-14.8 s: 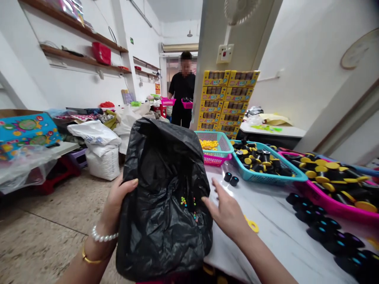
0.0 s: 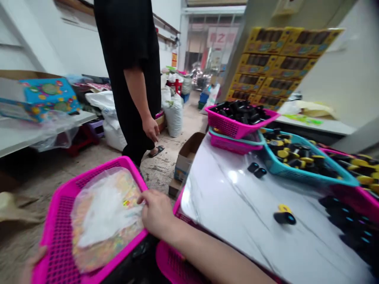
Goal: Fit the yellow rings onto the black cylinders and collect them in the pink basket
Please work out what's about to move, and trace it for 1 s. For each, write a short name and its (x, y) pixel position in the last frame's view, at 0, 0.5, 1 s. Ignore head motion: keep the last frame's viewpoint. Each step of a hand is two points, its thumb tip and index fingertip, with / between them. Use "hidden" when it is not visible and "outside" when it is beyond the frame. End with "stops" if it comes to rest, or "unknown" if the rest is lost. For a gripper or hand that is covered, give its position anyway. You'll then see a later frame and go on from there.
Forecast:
pink perforated basket: (95, 225) (196, 220) (229, 220)
plastic bag of colorful beads: (108, 217) (108, 217) (216, 205)
right hand: (147, 209)/(139, 204) (264, 252)/(255, 240) (256, 213)/(241, 195)

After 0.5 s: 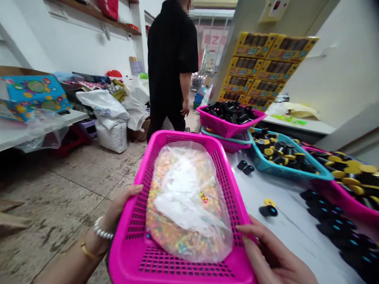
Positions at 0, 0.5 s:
pink perforated basket: (185, 213) (215, 211)
plastic bag of colorful beads: (187, 201) (212, 202)
right hand: (244, 239)/(238, 229) (240, 205)/(228, 189)

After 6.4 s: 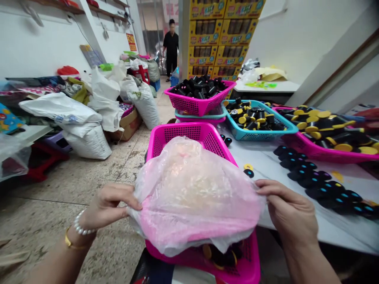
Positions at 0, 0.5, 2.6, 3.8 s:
plastic bag of colorful beads: (195, 193) (196, 199) (194, 201) (188, 204)
small black cylinder: (249, 173) hidden hidden (235, 193)
right hand: (264, 196)/(262, 199) (256, 181)/(248, 172) (243, 180)/(238, 170) (242, 193)/(229, 186)

